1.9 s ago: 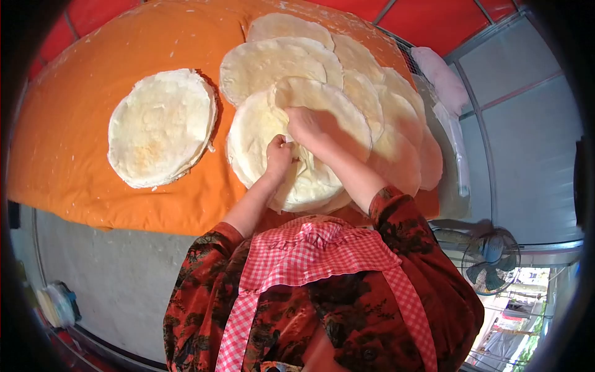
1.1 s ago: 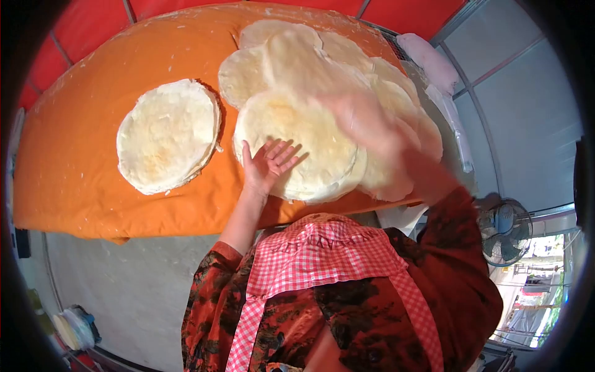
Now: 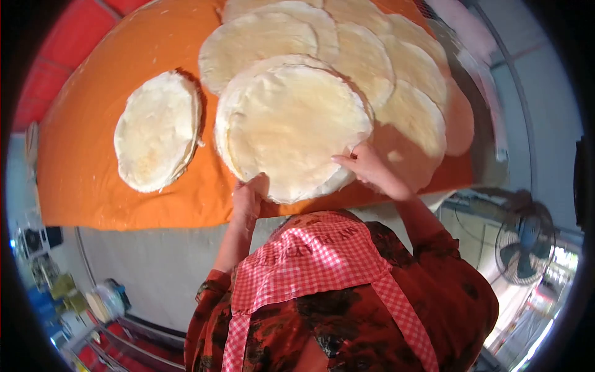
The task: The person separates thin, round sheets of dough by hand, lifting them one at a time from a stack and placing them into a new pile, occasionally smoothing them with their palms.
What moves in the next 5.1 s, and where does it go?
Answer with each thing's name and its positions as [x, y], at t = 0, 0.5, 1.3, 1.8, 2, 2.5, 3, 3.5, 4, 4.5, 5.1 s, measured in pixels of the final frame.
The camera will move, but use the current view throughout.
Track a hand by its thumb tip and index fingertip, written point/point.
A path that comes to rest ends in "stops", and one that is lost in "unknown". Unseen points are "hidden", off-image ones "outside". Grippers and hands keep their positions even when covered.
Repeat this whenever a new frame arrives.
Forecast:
bunch of thin round dough sheets: [297, 133] [290, 136] [273, 141] [273, 141] [282, 142] [286, 141] [275, 135] [91, 123] [142, 139] [144, 139] [150, 135]
left hand: [260, 178]/[254, 165] [260, 176]/[255, 165] [259, 175]/[257, 166] [247, 161]/[251, 160] [248, 167]/[253, 164] [239, 168]/[251, 160] [215, 142]/[225, 136] [60, 158]/[65, 146] [129, 173]/[131, 171] [130, 178]/[133, 176] [120, 151]/[115, 150]
right hand: [335, 162]/[349, 168] [246, 106]/[232, 105] [236, 121]/[227, 120] [313, 199]/[305, 214] [344, 178]/[323, 172] [334, 171]/[331, 163] [345, 132]/[352, 109] [112, 62]/[123, 40] [175, 129]/[181, 115] [184, 132]/[189, 121] [194, 113]/[203, 104]

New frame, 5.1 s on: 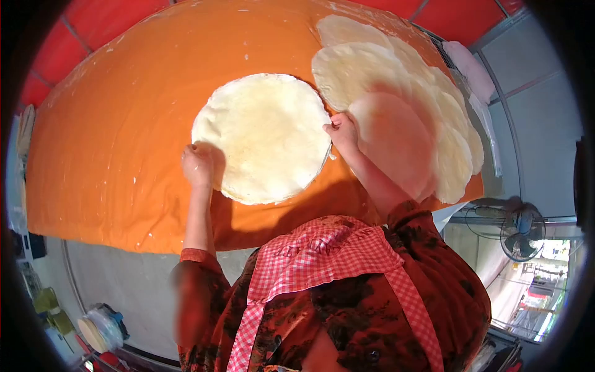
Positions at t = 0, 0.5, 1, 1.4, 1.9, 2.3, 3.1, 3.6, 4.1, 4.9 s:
left hand: [205, 150]/[195, 148] [197, 150]/[195, 154] [202, 151]/[191, 144] [203, 148]/[194, 144] [203, 145]/[194, 145] [204, 147]/[196, 145] [200, 134]/[194, 139] [202, 135]/[192, 136] [195, 153]/[185, 152] [229, 144]/[206, 127]
right hand: [324, 126]/[333, 119] [318, 121]/[324, 121] [309, 127]/[308, 124] [314, 120]/[322, 120] [302, 130]/[297, 123] [307, 116]/[313, 109] [310, 105]/[312, 104] [317, 111]/[326, 101] [292, 193]/[274, 175] [296, 117]/[300, 96]

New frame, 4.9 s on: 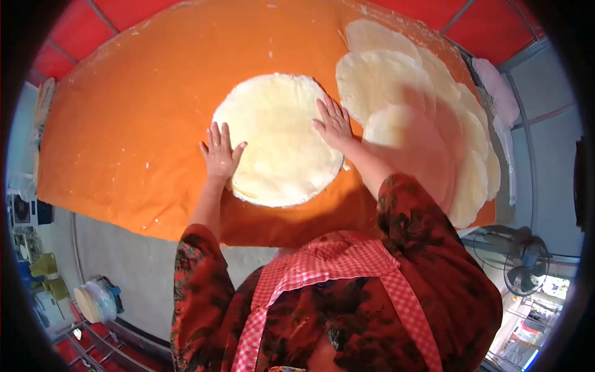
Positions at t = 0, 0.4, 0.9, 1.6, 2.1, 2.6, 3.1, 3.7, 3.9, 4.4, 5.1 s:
bunch of thin round dough sheets: [409, 158] [409, 158] [409, 158] [409, 158] [411, 163] [417, 157] [490, 142] [427, 171] [426, 168] [428, 164] [495, 101]
left hand: [243, 141]/[223, 122] [243, 119]/[224, 99] [245, 120]/[233, 103] [279, 119]/[266, 107] [392, 177]/[382, 164] [405, 183]/[406, 165] [395, 189]/[394, 182] [413, 190]/[416, 187] [407, 188]/[410, 183] [416, 186]/[418, 185] [401, 185]/[404, 186]
right hand: [315, 121]/[320, 100] [282, 176]/[276, 142] [286, 215]/[277, 190] [389, 198]/[402, 180] [395, 198]/[400, 181] [401, 151]/[402, 149] [506, 135]/[498, 128] [419, 209]/[423, 190] [421, 200]/[419, 187] [425, 191]/[418, 191] [532, 100]/[529, 102]

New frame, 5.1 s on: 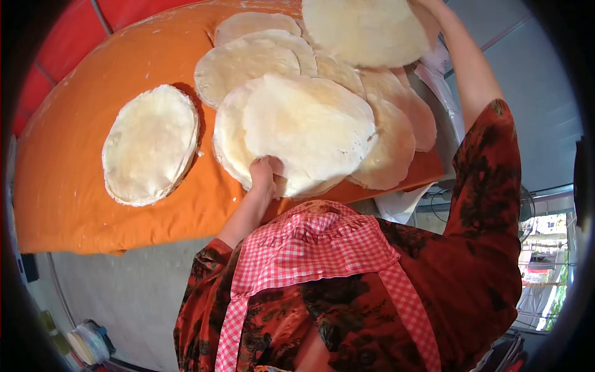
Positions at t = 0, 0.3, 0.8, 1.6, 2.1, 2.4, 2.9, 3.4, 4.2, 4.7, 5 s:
bunch of thin round dough sheets: [365, 26] [329, 56] [299, 130] [284, 120] [277, 119] [278, 119] [277, 122] [274, 125] [319, 42] [272, 108] [272, 117]
left hand: [268, 156]/[271, 156] [273, 162]/[277, 164] [279, 163]/[283, 162] [239, 156]/[228, 152] [229, 149]/[227, 148] [232, 143]/[230, 138] [241, 162]/[245, 156] [235, 161]/[245, 157] [234, 165]/[224, 158] [235, 159]/[228, 157] [243, 158]/[243, 162]
right hand: outside [336, 96]/[326, 91] [295, 168]/[291, 156] [281, 150]/[272, 149] [274, 148]/[266, 146] [272, 153]/[269, 148] [264, 158]/[266, 157] [256, 172]/[258, 157] [330, 26]/[318, 24] [270, 132]/[262, 131] [260, 155]/[251, 144]

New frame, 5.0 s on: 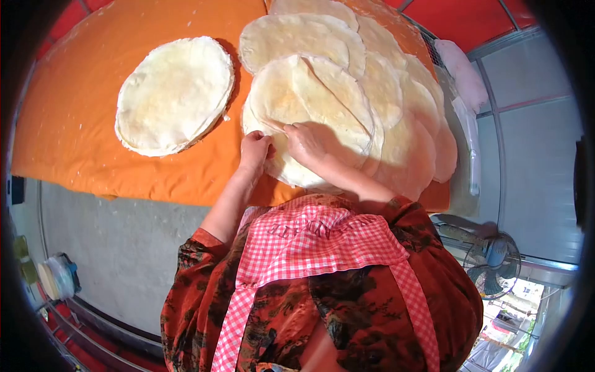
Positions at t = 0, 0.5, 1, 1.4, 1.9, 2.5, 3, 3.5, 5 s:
bunch of thin round dough sheets: [313, 104] [358, 59] [321, 108] [322, 113] [321, 112] [340, 71] [316, 102] [351, 46] [321, 119]
left hand: [271, 136]/[270, 140] [280, 141]/[277, 134] [263, 144]/[253, 135] [281, 163]/[273, 157] [289, 154]/[287, 150] [294, 152]/[287, 145] [280, 159]/[271, 139] [270, 152]/[255, 140] [287, 158]/[272, 142]
right hand: [290, 139]/[284, 124] [375, 42]/[367, 33] [313, 133]/[302, 130] [310, 148]/[287, 134] [310, 152]/[309, 143] [363, 58]/[360, 50] [327, 122]/[323, 119] [361, 90]/[352, 84] [300, 161]/[304, 143]

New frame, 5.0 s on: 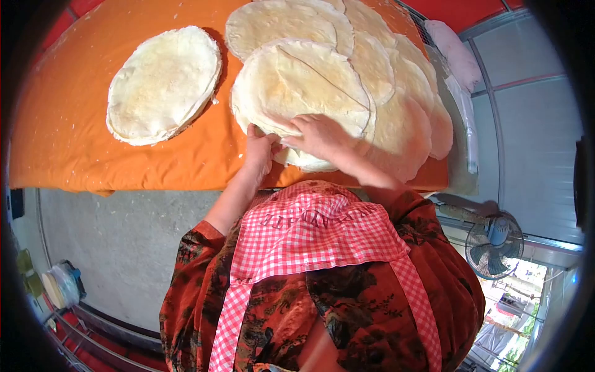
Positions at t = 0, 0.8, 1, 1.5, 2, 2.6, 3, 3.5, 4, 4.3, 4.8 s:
bunch of thin round dough sheets: [310, 95] [382, 1] [337, 20] [307, 91] [338, 11] [315, 95] [313, 103] [327, 85] [310, 105] [328, 82] [313, 96]
left hand: [277, 136]/[261, 122] [277, 131]/[273, 130] [269, 128]/[272, 127] [272, 125]/[276, 121] [251, 91]/[281, 97] [280, 116]/[281, 112] [273, 120]/[275, 116] [292, 83]/[292, 83] [272, 117]/[274, 117] [275, 92]/[271, 84] [263, 115]/[271, 113]
right hand: [290, 137]/[293, 119] outside [347, 66]/[336, 62] [304, 138]/[300, 117] [369, 41]/[360, 36] [325, 128]/[326, 122] [328, 74]/[326, 64] [370, 140]/[350, 147] [372, 116]/[362, 112] [387, 93]/[387, 81] [333, 116]/[346, 95]

